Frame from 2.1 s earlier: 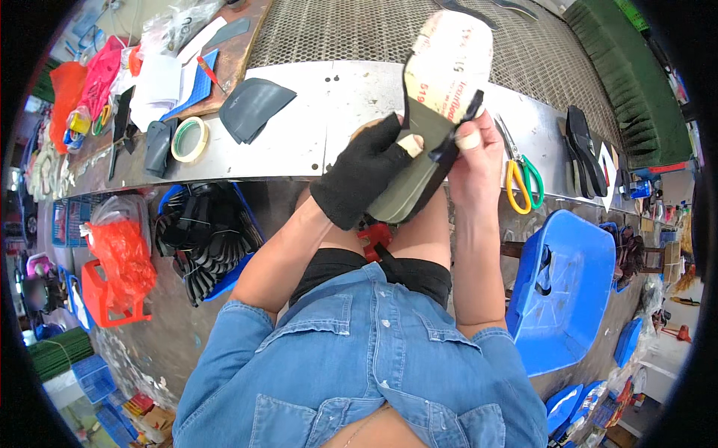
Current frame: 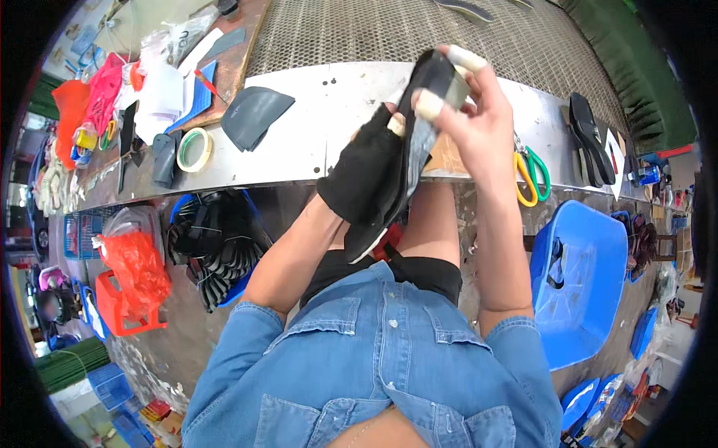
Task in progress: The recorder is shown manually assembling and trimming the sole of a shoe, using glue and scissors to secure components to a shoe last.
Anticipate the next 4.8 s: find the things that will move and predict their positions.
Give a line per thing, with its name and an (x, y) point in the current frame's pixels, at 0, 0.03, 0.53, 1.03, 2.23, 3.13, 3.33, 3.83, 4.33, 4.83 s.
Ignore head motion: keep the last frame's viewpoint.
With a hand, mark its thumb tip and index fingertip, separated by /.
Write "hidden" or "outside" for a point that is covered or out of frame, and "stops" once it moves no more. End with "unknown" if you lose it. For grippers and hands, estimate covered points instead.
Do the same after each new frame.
black shoe sole with cream and olive underside: (413, 151) (412, 152) (389, 136) (396, 127) (414, 156) (411, 192) (404, 197) (400, 182) (301, 101) (327, 104)
left hand: (389, 104)/(414, 128) (391, 105)/(416, 129) (382, 114)/(420, 121) (389, 99)/(397, 105) (407, 101)/(409, 105) (429, 167)/(423, 119) (431, 168)/(430, 109) (417, 143)/(407, 88) (379, 129)/(352, 66) (389, 151)/(384, 86)
right hand: (417, 102)/(446, 53) (425, 89)/(443, 55) (388, 132)/(413, 94) (409, 140)/(427, 89) (450, 101)/(444, 102) (486, 116)/(455, 135) (460, 118)/(439, 133) (441, 131)/(429, 116) (415, 142)/(405, 120) (419, 131)/(399, 129)

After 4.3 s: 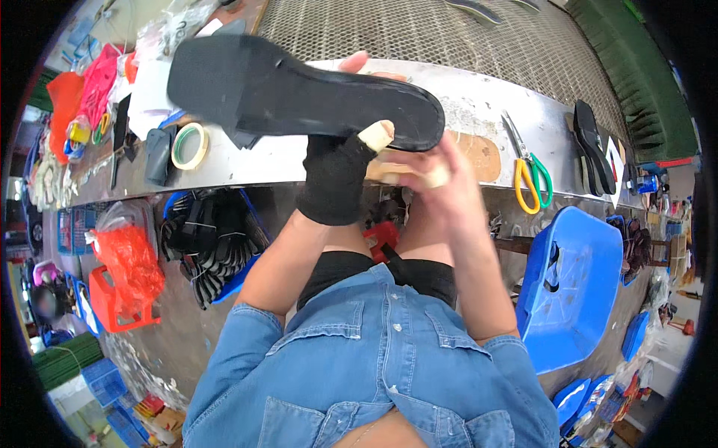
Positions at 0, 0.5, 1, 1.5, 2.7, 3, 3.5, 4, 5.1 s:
black shoe sole with cream and olive underside: (305, 99) (333, 103) (354, 104) (341, 102) (416, 133) (414, 135) (419, 147) (431, 101) (433, 111)
dark gray leather piece: (243, 137) (243, 137) (243, 137) (243, 137) (243, 137) (243, 137) (243, 137) (243, 137) (232, 74)
left hand: (390, 132)/(360, 62) (400, 156)/(394, 86) (424, 182)/(421, 110) (408, 152)/(400, 85) (394, 135)/(404, 145) (397, 141)/(404, 148) (403, 140)/(406, 159) (302, 131)/(310, 132) (238, 155)/(237, 146)
right hand: (426, 146)/(414, 121) (431, 135)/(408, 131) (429, 146)/(410, 135) (450, 154)/(429, 133) (443, 128)/(433, 115) (436, 136)/(434, 126) (443, 129)/(441, 119) (444, 134)/(461, 107) (286, 60)/(285, 55)

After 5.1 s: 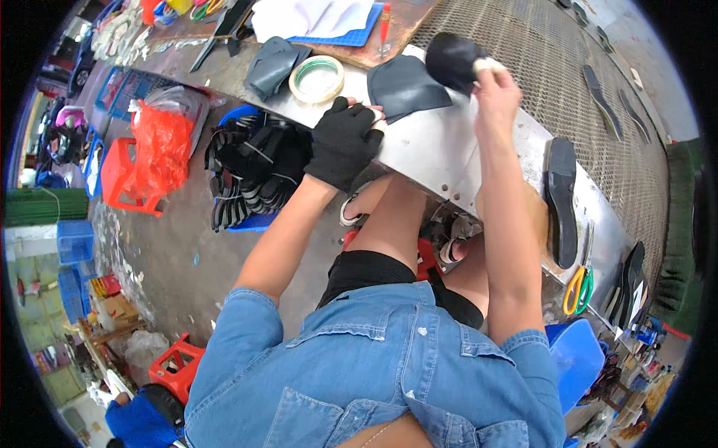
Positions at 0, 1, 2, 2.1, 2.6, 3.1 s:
black shoe sole with cream and olive underside: (561, 199) (554, 186) (547, 238) (543, 235) stops
dark gray leather piece: (454, 62) (490, 153) (534, 163) (526, 162) (522, 164) (562, 148)
left hand: (374, 127)/(378, 117) (471, 127)/(477, 125) (529, 117)/(558, 143) (527, 120)/(555, 144) (544, 165)/(546, 155) (520, 183)/(529, 159)
right hand: (466, 68)/(466, 62) (541, 200)/(564, 190) (561, 260)/(562, 232) (556, 258)/(558, 230) (553, 255)/(553, 229) (566, 250)/(563, 225)

